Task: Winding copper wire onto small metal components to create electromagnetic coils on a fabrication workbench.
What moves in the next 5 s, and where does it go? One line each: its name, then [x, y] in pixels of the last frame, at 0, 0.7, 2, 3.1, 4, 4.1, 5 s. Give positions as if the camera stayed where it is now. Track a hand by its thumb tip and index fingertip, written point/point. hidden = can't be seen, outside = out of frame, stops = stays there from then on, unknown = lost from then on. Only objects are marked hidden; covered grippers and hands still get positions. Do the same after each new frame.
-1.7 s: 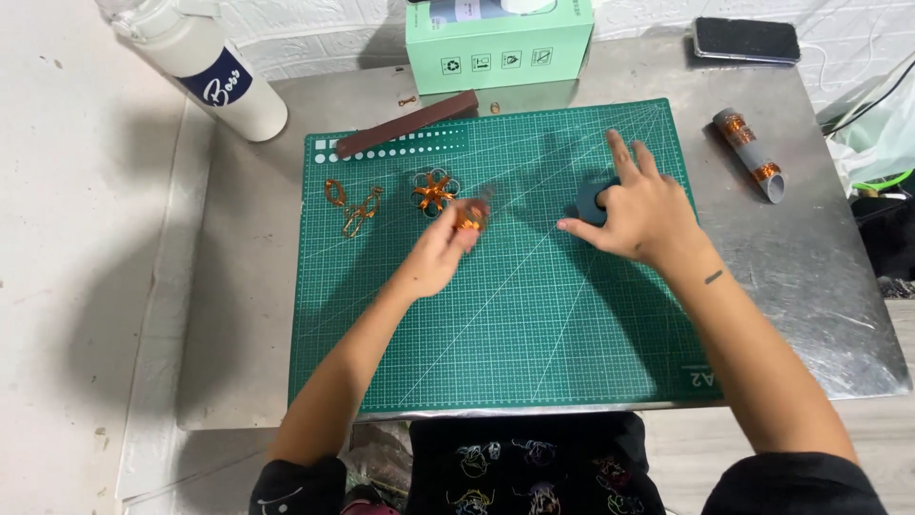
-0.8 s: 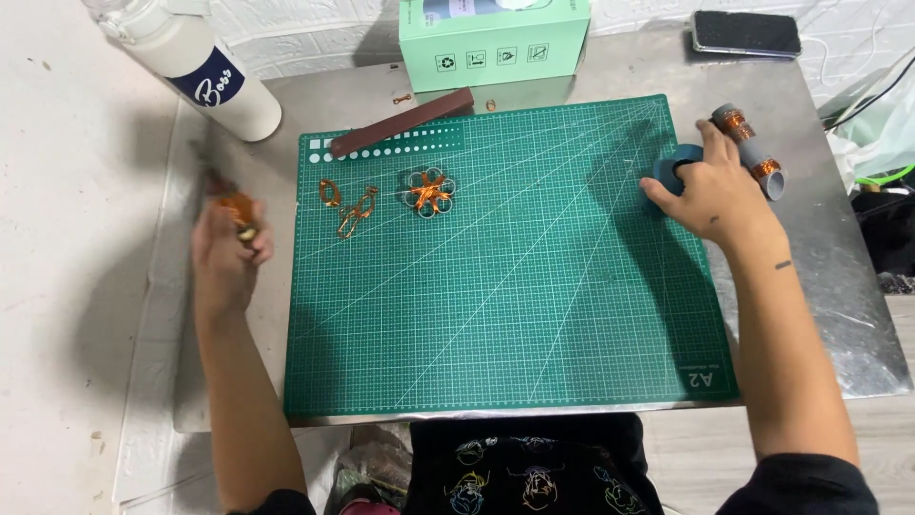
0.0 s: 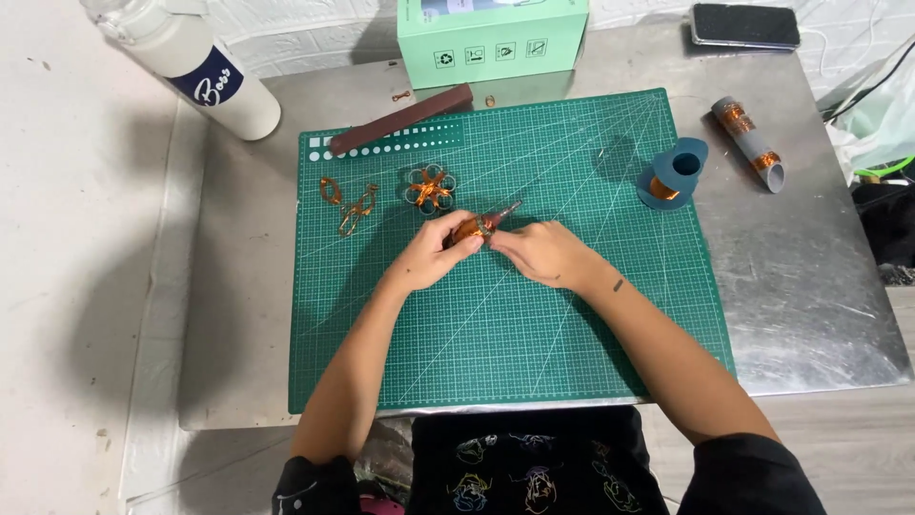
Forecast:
screwdriver wrapped in copper wire: [482, 226] [509, 273] [481, 213] [490, 225] [490, 239] [484, 222] [486, 219]
left hand: [479, 240]/[485, 227] [501, 285]/[502, 244] [484, 236]/[485, 200] [474, 238]/[471, 210] [479, 242]/[478, 218] [466, 233]/[462, 209] [468, 231]/[458, 209]
right hand: [499, 243]/[483, 244] [506, 227]/[502, 217] [498, 242]/[504, 239] [501, 253]/[502, 252] [498, 258]/[503, 258] [498, 258]/[502, 263] [497, 251]/[502, 254]

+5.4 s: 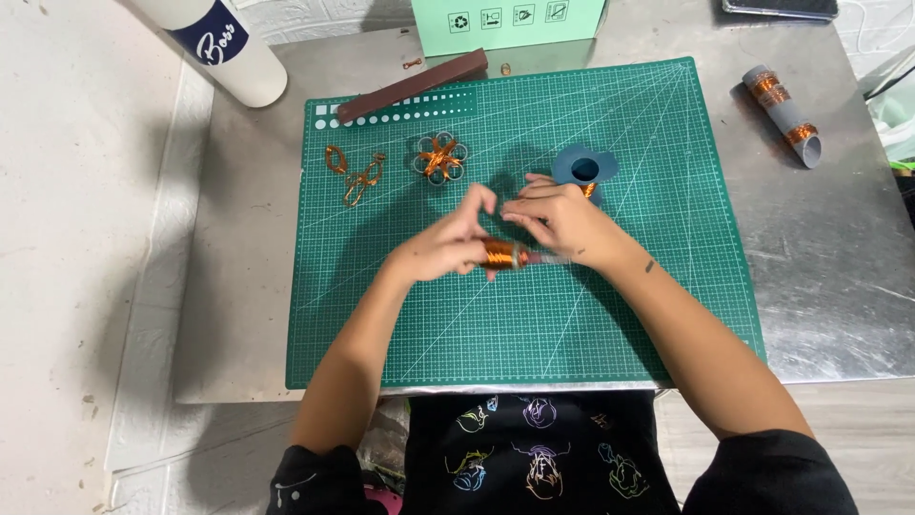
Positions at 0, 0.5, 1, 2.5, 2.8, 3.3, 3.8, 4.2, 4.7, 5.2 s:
screwdriver wrapped in copper wire: [506, 255] [503, 235] [489, 180] [272, 134] [218, 147] [263, 138] [482, 187] [483, 194] [508, 247] [501, 206]
blue spool of copper wire: [582, 175] [582, 175] [582, 175] [634, 166] [653, 175] [675, 149] stops
left hand: [482, 249]/[496, 214] [515, 243]/[504, 217] [491, 199]/[485, 173] [265, 121]/[299, 141] [210, 141]/[233, 163] [243, 128]/[271, 129] [487, 200]/[498, 187] [486, 208]/[498, 194] [490, 259]/[501, 218] [485, 211]/[480, 188]
right hand: [509, 219]/[498, 219] [515, 214]/[504, 208] [508, 215]/[499, 204] [595, 151]/[648, 93] [632, 149]/[689, 86] [645, 142]/[689, 91] [502, 230]/[503, 197] [510, 230]/[507, 234] [518, 226]/[516, 232] [512, 234]/[531, 244]

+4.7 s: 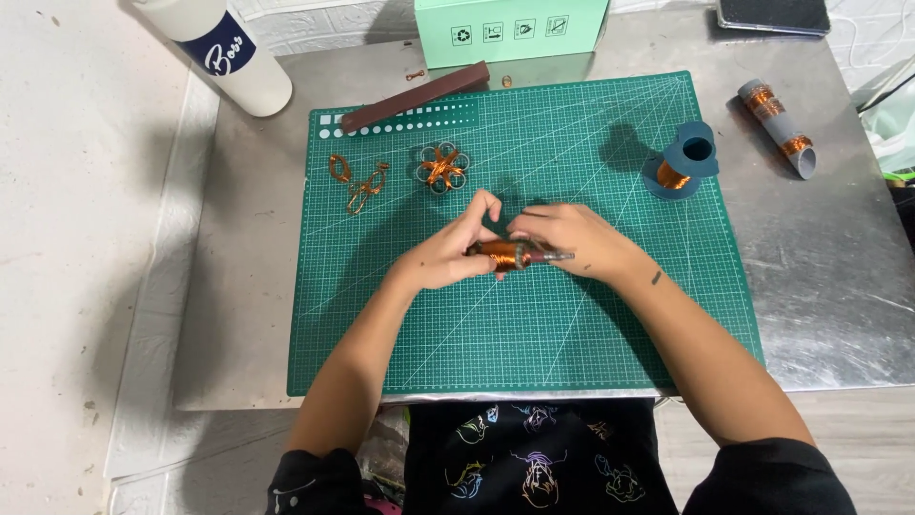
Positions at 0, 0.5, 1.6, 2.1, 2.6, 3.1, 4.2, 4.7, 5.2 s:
screwdriver wrapped in copper wire: [509, 255] [502, 214] [489, 196] [510, 272] [496, 202] [507, 273] [504, 260] [495, 228] [487, 200]
left hand: [491, 266]/[502, 225] [486, 219]/[482, 196] [475, 206]/[473, 191] [493, 267]/[507, 235] [482, 213]/[476, 188] [495, 269]/[508, 238] [510, 272]/[513, 228] [506, 248]/[506, 210] [496, 211]/[498, 202]
right hand: [519, 233]/[516, 239] [513, 241]/[532, 251] [510, 238]/[509, 241] [516, 238]/[517, 241] [514, 237]/[524, 239] [513, 235]/[519, 233] [513, 228]/[516, 228] [507, 238]/[518, 241] [504, 236]/[510, 232]

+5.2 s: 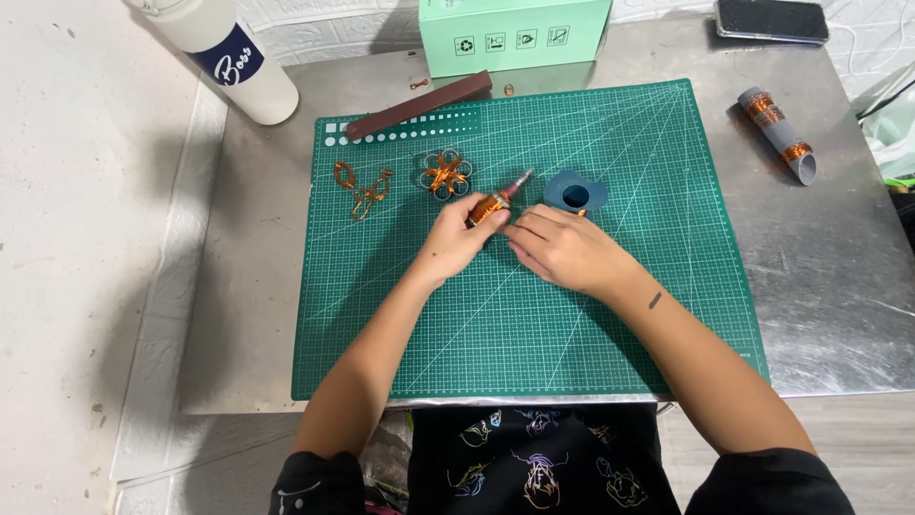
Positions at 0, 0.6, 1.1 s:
screwdriver wrapped in copper wire: [490, 206] [445, 172] [505, 237]
blue spool of copper wire: [575, 196] [557, 189] [595, 183]
left hand: [500, 216]/[501, 208] [457, 175]/[461, 172] [505, 247]/[526, 226]
right hand: [507, 241]/[513, 238] [537, 209]/[539, 178] [588, 200]/[580, 160]

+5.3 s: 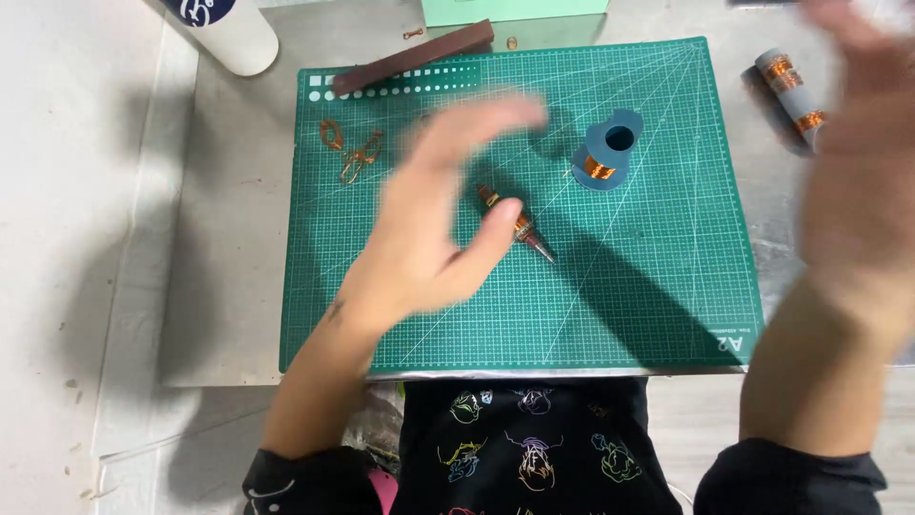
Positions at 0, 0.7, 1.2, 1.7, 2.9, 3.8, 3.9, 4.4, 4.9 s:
screwdriver wrapped in copper wire: [519, 226] [519, 230] [383, 171] [198, 172] [497, 209] [480, 176] [480, 189] [504, 234] [488, 203]
blue spool of copper wire: [608, 152] [615, 138] [674, 139] [717, 102] [688, 123] stops
left hand: [516, 200]/[546, 157] [511, 240]/[518, 207] [394, 180]/[396, 165] [188, 162]/[214, 171] [498, 232]/[508, 196] [469, 190]/[454, 156] [467, 201]/[459, 161] [493, 240]/[501, 205] [474, 215]/[473, 170]
right hand: [755, 108]/[837, 40] [582, 162]/[587, 110] [623, 152]/[651, 89] [657, 116]/[689, 56] [525, 210]/[515, 212] [506, 222]/[508, 221] [505, 218]/[504, 219] [511, 212]/[511, 211] [512, 210]/[507, 213]

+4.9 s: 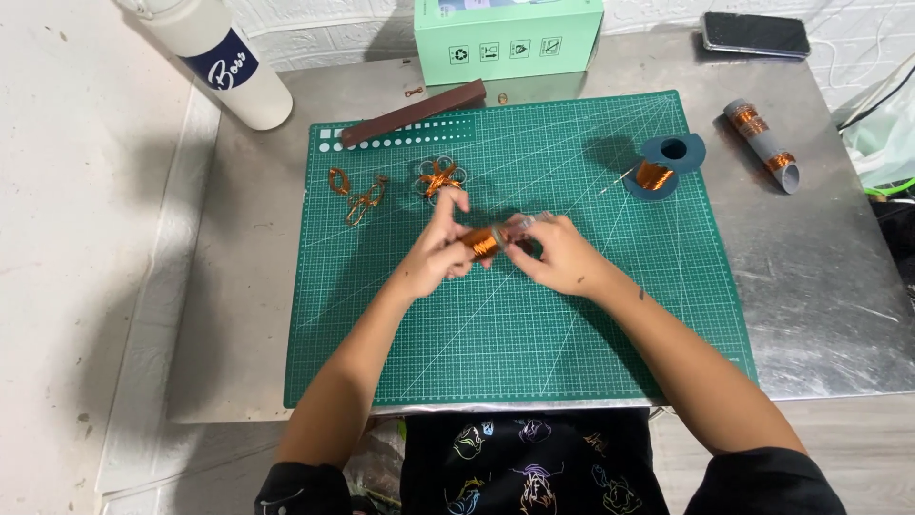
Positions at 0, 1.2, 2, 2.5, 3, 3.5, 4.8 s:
screwdriver wrapped in copper wire: [486, 240] [514, 291] [486, 236] [496, 255] [477, 276] [485, 259] [440, 183]
blue spool of copper wire: [662, 166] [662, 166] [662, 166] [662, 166] [662, 166] [662, 166] [565, 191]
left hand: [473, 252]/[471, 210] [496, 293]/[509, 257] [501, 250]/[488, 207] [485, 245]/[504, 189] [492, 245]/[486, 257] [497, 235]/[506, 243] [447, 197]/[432, 162]
right hand: [509, 246]/[504, 249] [513, 247]/[518, 245] [501, 254]/[512, 255] [487, 271]/[480, 242] [483, 278]/[485, 256] [491, 252]/[492, 228] [538, 208]/[544, 161]

